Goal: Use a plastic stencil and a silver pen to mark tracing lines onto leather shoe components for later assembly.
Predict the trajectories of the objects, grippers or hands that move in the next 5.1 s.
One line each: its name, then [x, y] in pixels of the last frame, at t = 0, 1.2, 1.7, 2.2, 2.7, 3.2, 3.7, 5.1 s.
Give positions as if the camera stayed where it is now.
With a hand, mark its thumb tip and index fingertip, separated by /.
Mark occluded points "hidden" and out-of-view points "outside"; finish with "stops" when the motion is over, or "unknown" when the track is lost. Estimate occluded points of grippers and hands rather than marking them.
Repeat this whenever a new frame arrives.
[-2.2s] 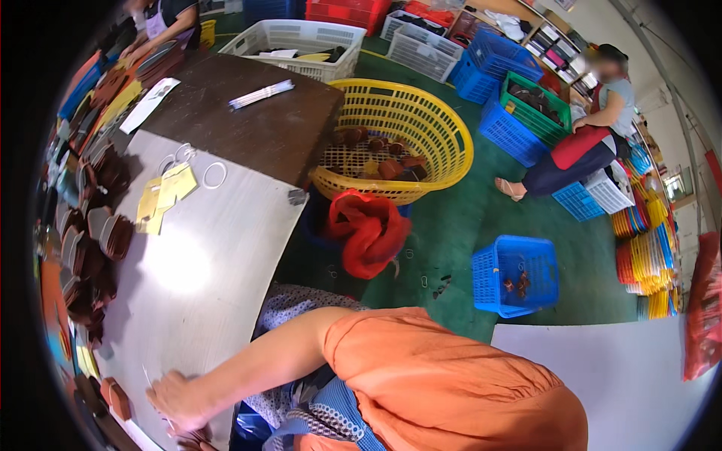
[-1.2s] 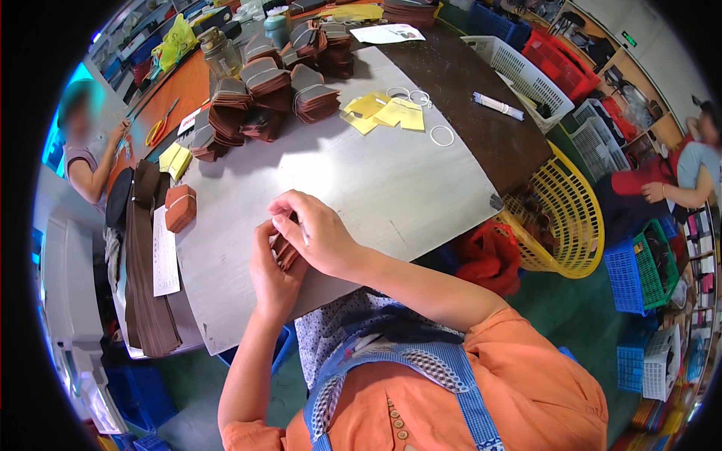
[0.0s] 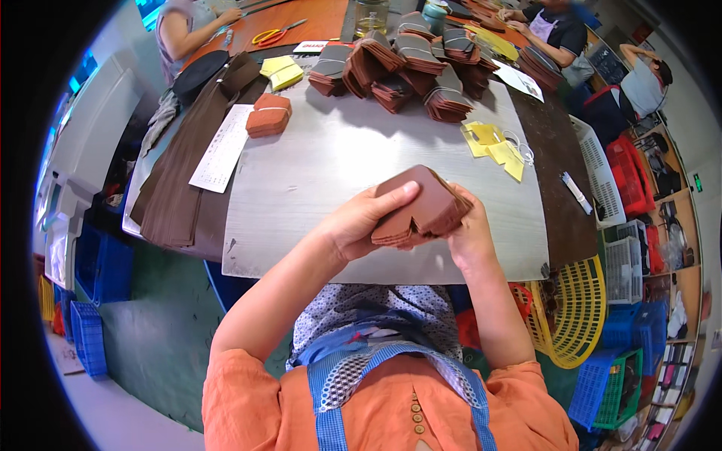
stack of dark brown leather pieces: [420, 207] [427, 202] [415, 205] [411, 226] [432, 251] [420, 226] [427, 226] hidden
silver pen: hidden [448, 270] [472, 237] [477, 248] [484, 257] [479, 251] [454, 264] hidden
stack of orange-brown leather pieces: [269, 115] [269, 115] [269, 115] [269, 115] [269, 115] [269, 115] [269, 115] [418, 190]
white rubber band: [526, 156] [426, 197] [414, 203] [411, 221] [440, 255] [427, 222] [429, 222] hidden
white rubber band: [270, 109] [270, 109] [270, 109] [270, 109] [270, 109] [270, 109] [270, 109] [415, 188]
left hand: [417, 182]/[425, 192] [426, 202]/[420, 181] [411, 181]/[419, 196] [387, 198]/[409, 205] [414, 209]/[421, 212] [408, 195]/[408, 197] [414, 200]/[413, 197] [380, 166]/[387, 169]
right hand: [436, 200]/[435, 191] [425, 254]/[435, 223] [451, 220]/[437, 207] [446, 235]/[439, 234] [462, 239]/[444, 234] [480, 245]/[467, 231] [439, 252]/[441, 251] [512, 247]/[510, 232]

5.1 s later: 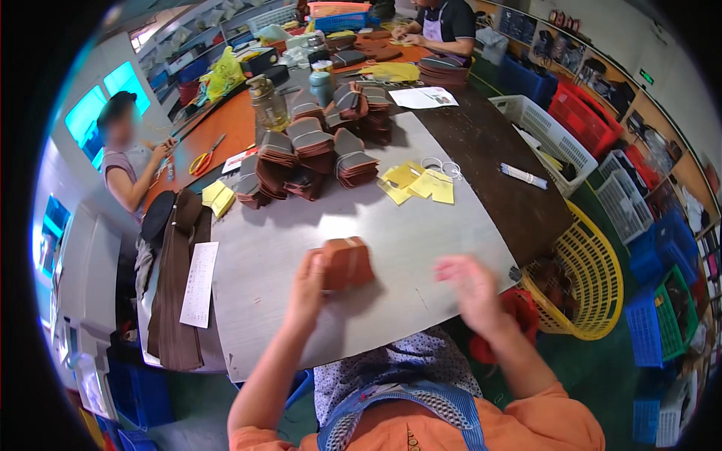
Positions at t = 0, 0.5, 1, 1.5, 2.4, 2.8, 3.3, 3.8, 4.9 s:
silver pen: hidden [419, 250] [424, 256] [429, 261] [452, 239] [402, 269] [371, 288] [382, 290] hidden
stack of orange-brown leather pieces: [345, 264] [379, 259] [380, 260] [367, 283] [310, 243] [302, 234] [342, 297] [346, 300] [341, 290]
white rubber band: [352, 258] [378, 246] [387, 251] [384, 258] [467, 186] stops
left hand: [316, 253]/[328, 250] [388, 271]/[369, 251] [383, 279]/[364, 255] [353, 281]/[347, 270] [309, 255]/[297, 233] [303, 249]/[289, 235] [339, 304]/[333, 300] [334, 304]/[333, 303] [323, 287]/[324, 288]
right hand: [461, 268]/[453, 256] [393, 259]/[400, 251] [402, 261]/[406, 262] [407, 256]/[409, 263] [430, 243]/[431, 231] [378, 277]/[379, 268] [334, 327]/[361, 305] [346, 308]/[365, 304] [368, 270]/[365, 256]

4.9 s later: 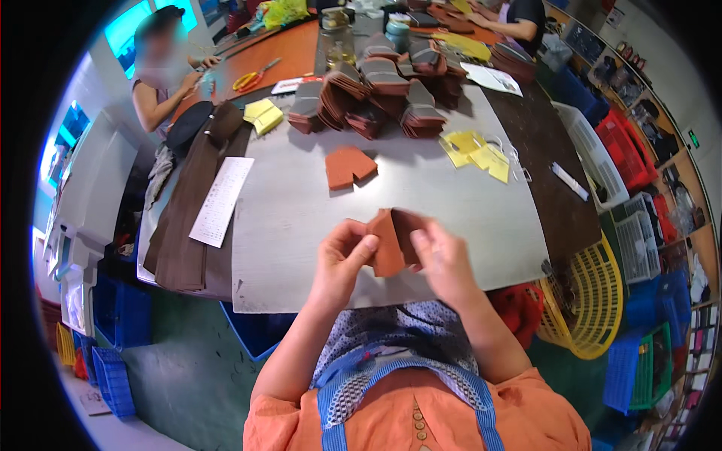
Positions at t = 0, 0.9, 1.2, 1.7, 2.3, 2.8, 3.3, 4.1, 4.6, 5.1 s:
silver pen: hidden hidden [422, 259] [416, 254] [408, 249] [428, 252] [389, 262] [426, 236] stops
stack of orange-brown leather pieces: [390, 240] [382, 234] [391, 255] [375, 248] [376, 249] [368, 246] [359, 252] [344, 238] [366, 241] [374, 244]
left hand: [371, 233]/[369, 234] [361, 234]/[359, 233] [385, 250]/[386, 252] [359, 240]/[361, 242] [369, 254]/[369, 254] [346, 254]/[340, 251] [357, 254]/[353, 258] [325, 241]/[325, 241] [359, 251]/[362, 252] [366, 242]/[360, 227]
right hand: [422, 227]/[419, 213] [417, 232]/[416, 214] [390, 253]/[390, 236] [403, 243]/[409, 224] [375, 260]/[389, 250] [407, 245]/[409, 240] [357, 268]/[361, 244] [405, 229]/[402, 224] [373, 252]/[376, 244] [387, 259]/[403, 207]

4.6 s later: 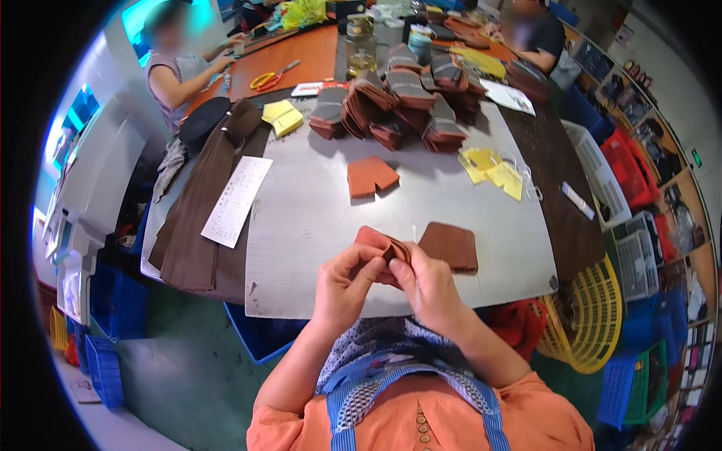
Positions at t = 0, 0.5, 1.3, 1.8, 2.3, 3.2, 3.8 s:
silver pen: [445, 249] [448, 250] [440, 243] [413, 252] [415, 248] [403, 275] [425, 245]
stack of orange-brown leather pieces: [384, 250] [389, 253] [370, 192] [372, 250] [368, 250] [364, 242] [349, 242]
left hand: [376, 260]/[378, 261] [382, 251]/[376, 236] [364, 203]/[350, 181] [368, 254]/[359, 259] [359, 243]/[359, 244] [361, 252]/[350, 252] [341, 242]/[337, 242]
right hand: [392, 262]/[393, 253] [403, 269]/[423, 218] [405, 244]/[413, 228] [367, 268]/[391, 262] [379, 250]/[386, 255] [383, 249]/[383, 224] [396, 238]/[398, 221]

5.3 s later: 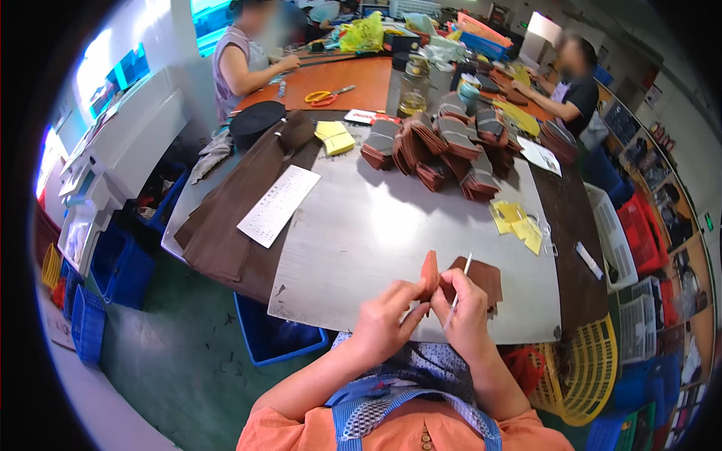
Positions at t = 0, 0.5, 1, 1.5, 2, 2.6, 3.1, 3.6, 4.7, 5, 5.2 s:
silver pen: [458, 291] [523, 285] [436, 319] [466, 286] [451, 298] [450, 290] [503, 298] [495, 297] [556, 292] [570, 301] [560, 306]
stack of orange-brown leather pieces: [429, 280] [407, 284] [401, 290] [383, 268] [415, 277] [430, 260] [472, 289] [466, 287] [536, 279] [534, 285] [533, 284]
left hand: [424, 305]/[425, 288] [392, 276]/[391, 280] [385, 285]/[378, 284] [364, 268]/[362, 276] [400, 284]/[398, 286] [423, 272]/[415, 246] [465, 299]/[462, 259] [473, 299]/[460, 267] [528, 302]/[536, 248] [524, 305]/[537, 256] [520, 303]/[534, 258]
right hand: [438, 286]/[442, 280] [503, 282]/[508, 273] [419, 296]/[419, 299] [448, 281]/[448, 273] [427, 287]/[431, 275] [417, 300]/[435, 263] [487, 291]/[494, 267] [477, 280]/[482, 248] [550, 279]/[552, 273] [556, 292]/[562, 286] [544, 302]/[551, 300]

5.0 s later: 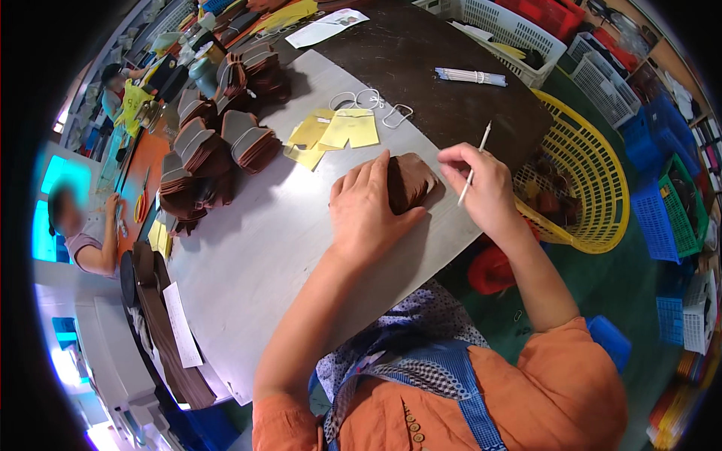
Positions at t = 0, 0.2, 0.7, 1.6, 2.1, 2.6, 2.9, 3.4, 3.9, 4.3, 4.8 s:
silver pen: [475, 163] [466, 180] [452, 188] [403, 217] [392, 223] [384, 233] [361, 258] [336, 276] [309, 300] [297, 316] [281, 328]
stack of orange-brown leather pieces: [410, 183] [405, 187] [391, 195] [355, 228] [344, 230] [334, 243] [324, 251] [308, 270] [290, 286] [278, 299] [269, 313]
left hand: [418, 215]/[381, 150] [411, 217]/[380, 156] [390, 229]/[365, 174] [346, 276]/[312, 205] [341, 275]/[303, 218] [327, 291]/[288, 233] [318, 307]/[277, 252] [299, 326]/[258, 277] [292, 339]/[243, 298] [284, 350]/[234, 312] [279, 366]/[228, 329]
right hand: [445, 167]/[448, 154] [440, 192]/[444, 185] [430, 200]/[430, 192] [395, 233]/[381, 224] [379, 238]/[364, 231] [371, 244]/[355, 237] [353, 269]/[338, 264] [331, 292]/[317, 287] [308, 320]/[294, 315] [295, 328]/[282, 323] [284, 344]/[270, 341]

